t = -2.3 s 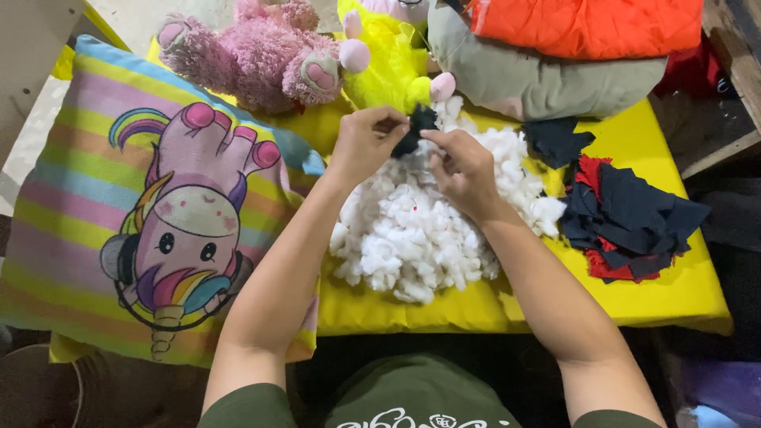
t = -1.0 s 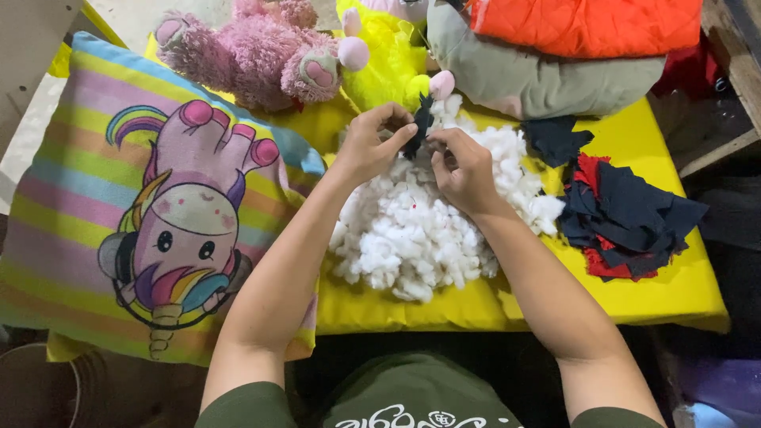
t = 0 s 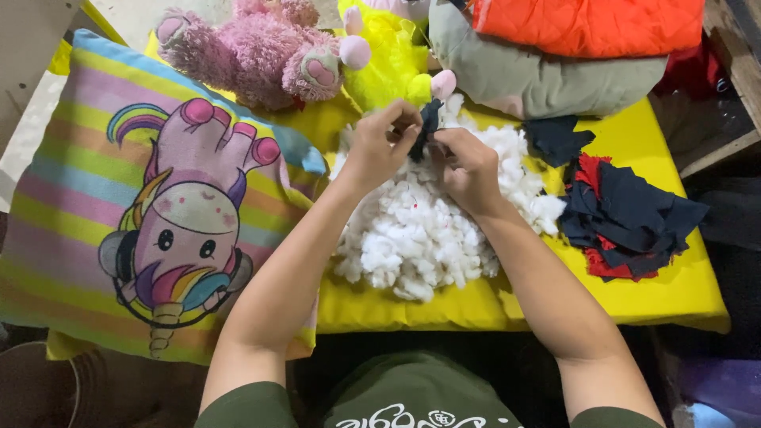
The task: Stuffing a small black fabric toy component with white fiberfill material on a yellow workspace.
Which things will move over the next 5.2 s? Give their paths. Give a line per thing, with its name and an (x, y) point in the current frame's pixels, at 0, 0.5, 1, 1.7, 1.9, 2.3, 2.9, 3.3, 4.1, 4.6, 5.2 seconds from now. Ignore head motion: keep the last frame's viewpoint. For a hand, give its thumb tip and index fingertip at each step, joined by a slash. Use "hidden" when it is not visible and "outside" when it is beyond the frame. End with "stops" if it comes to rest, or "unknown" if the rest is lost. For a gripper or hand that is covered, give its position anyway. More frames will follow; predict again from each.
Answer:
small black fabric piece: (426, 127) (434, 124) (433, 121) (434, 120) (433, 121) (437, 123) (433, 115) (428, 114) (416, 135) (432, 146) (426, 147)
left hand: (415, 128)/(420, 123) (424, 141)/(430, 125) (426, 131)/(423, 120) (428, 134)/(422, 121) (430, 136)/(426, 125) (436, 140)/(431, 137) (427, 130)/(425, 129) (427, 129)/(427, 129) (419, 140)/(428, 120) (435, 138)/(428, 144) (421, 138)/(425, 136)
right hand: (433, 143)/(428, 141) (437, 140)/(439, 136) (439, 133)/(439, 133) (440, 135)/(441, 130) (439, 137)/(440, 132) (446, 139)/(449, 138) (438, 141)/(436, 131) (435, 137)/(432, 124) (438, 144)/(437, 136) stops

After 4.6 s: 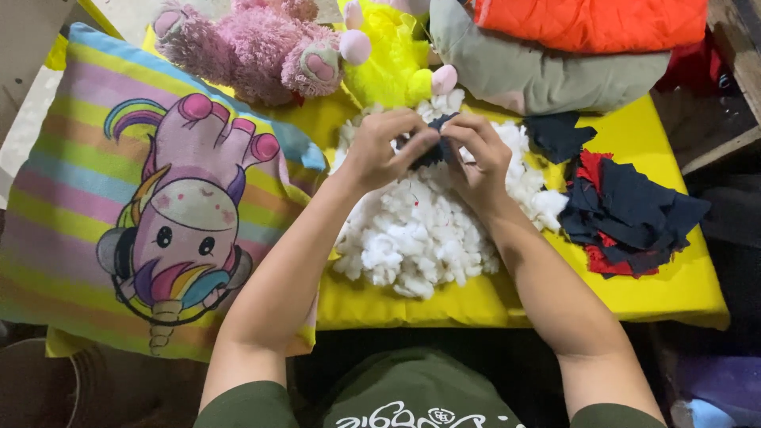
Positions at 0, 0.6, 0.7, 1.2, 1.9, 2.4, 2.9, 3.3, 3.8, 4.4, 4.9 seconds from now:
small black fabric piece: (433, 143) (427, 144) (425, 137) (431, 133) (431, 139) (429, 142) (427, 144) (424, 147) (419, 137) stops
left hand: (436, 135)/(429, 141) (421, 134)/(426, 132) (418, 129)/(419, 128) (428, 130)/(432, 130) (428, 131)/(435, 131) (429, 129)/(432, 128) (423, 122)/(430, 124) (430, 127)/(437, 127) (423, 136)/(440, 122) (418, 139)/(434, 117) (423, 141)/(440, 121)
right hand: (443, 131)/(437, 133) (440, 136)/(433, 135) (442, 132)/(436, 130) (445, 128)/(447, 126) (439, 138)/(442, 130) (443, 128)/(442, 127) (433, 140)/(434, 132) (429, 145)/(428, 137) (445, 142)/(432, 141) (448, 136)/(435, 127) (441, 134)/(438, 128)

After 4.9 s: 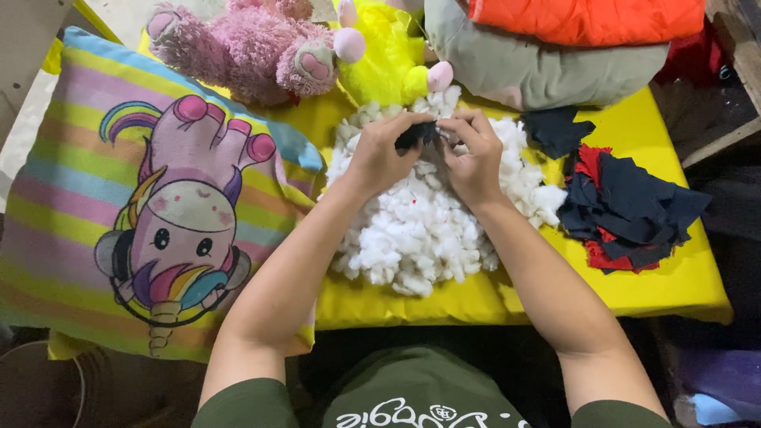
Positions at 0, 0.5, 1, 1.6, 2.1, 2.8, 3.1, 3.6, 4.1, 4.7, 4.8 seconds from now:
left hand: (420, 139)/(436, 118) (419, 140)/(432, 121) (419, 135)/(434, 122) (412, 126)/(432, 116) (422, 127)/(431, 113) (425, 129)/(429, 120) (423, 122)/(426, 117) (422, 126)/(430, 119) (424, 123)/(430, 120) (421, 124)/(427, 121) (418, 123)/(427, 121)

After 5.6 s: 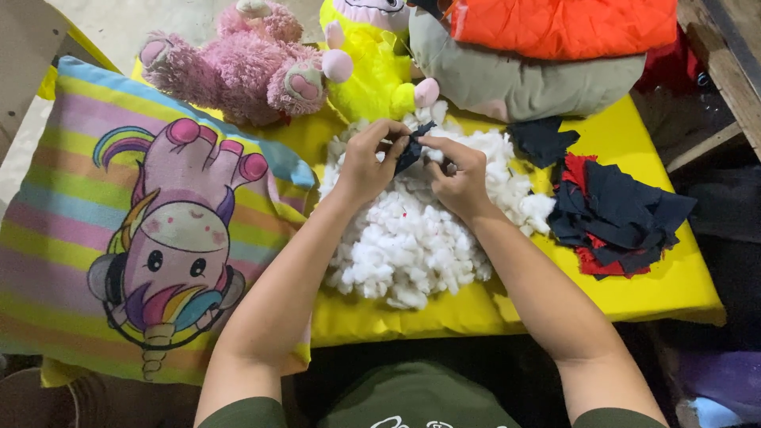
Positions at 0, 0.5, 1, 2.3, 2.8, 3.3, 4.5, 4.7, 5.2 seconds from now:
tuft of white fiberfill: (433, 153) (429, 157) (437, 156) (438, 156) (452, 145) (441, 147) (431, 140) stops
right hand: (427, 157)/(418, 144) (417, 159)/(416, 141) (419, 151)/(421, 149) (422, 149)/(416, 143) (430, 139)/(433, 135) (429, 150)/(426, 145) (423, 145)/(427, 121) (422, 143)/(427, 139) (434, 149)/(428, 141)

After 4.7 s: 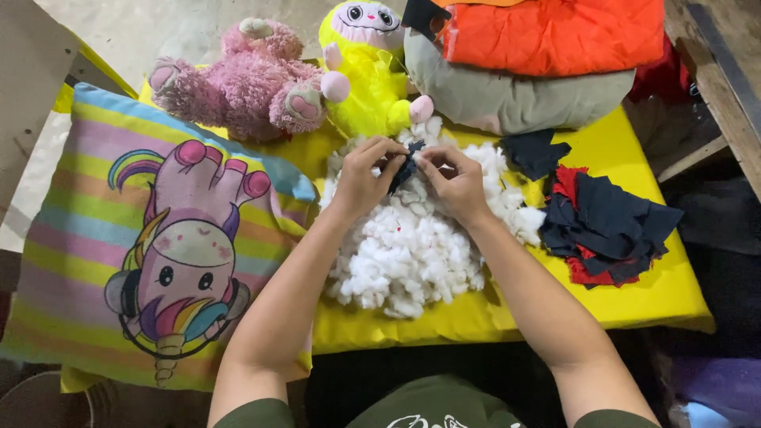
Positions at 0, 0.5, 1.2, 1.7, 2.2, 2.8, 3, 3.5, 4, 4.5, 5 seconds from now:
small black fabric piece: (405, 166) (406, 168) (406, 172) (403, 176) (405, 171) (396, 166) (396, 171) (409, 160) (409, 160) (408, 162) (411, 151)
left hand: (401, 152)/(407, 151) (399, 154)/(405, 152) (401, 156)/(408, 154) (400, 158)/(408, 154) (400, 154)/(407, 152) (389, 148)/(393, 146) (383, 151)/(396, 149) (391, 151)/(400, 151) (396, 161)/(402, 153) (403, 165)/(407, 159) (403, 157)/(402, 157)
right hand: (417, 159)/(421, 155) (429, 164)/(423, 157) (420, 162)/(424, 156) (420, 162)/(419, 159) (422, 164)/(420, 158) (427, 163)/(429, 150) (417, 166)/(425, 154) (426, 158)/(431, 154) (417, 161)/(422, 161) (430, 160)/(426, 153) (436, 154)/(435, 148)

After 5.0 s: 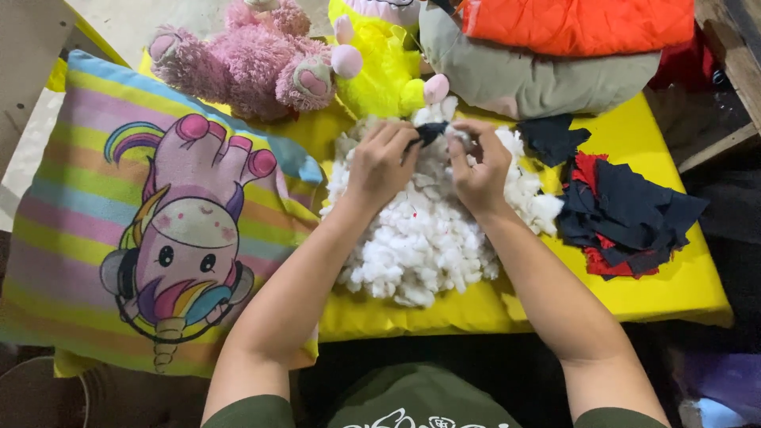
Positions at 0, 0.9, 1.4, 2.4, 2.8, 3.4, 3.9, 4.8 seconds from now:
small black fabric piece: (428, 132) (404, 117) (417, 125) (422, 132) stops
left hand: (419, 138)/(418, 138) (386, 120)/(388, 119) (415, 138)/(416, 141) (416, 138)/(418, 140) (420, 144)/(425, 146) (426, 142)/(427, 143) (424, 142)/(426, 142) (422, 137)/(410, 100)
right hand: (455, 135)/(454, 128) (436, 144)/(439, 140) (440, 142)/(437, 135) (429, 143)/(431, 142) (428, 151)/(435, 138) (440, 148)/(443, 145) (427, 152)/(429, 148) (440, 150)/(438, 143)

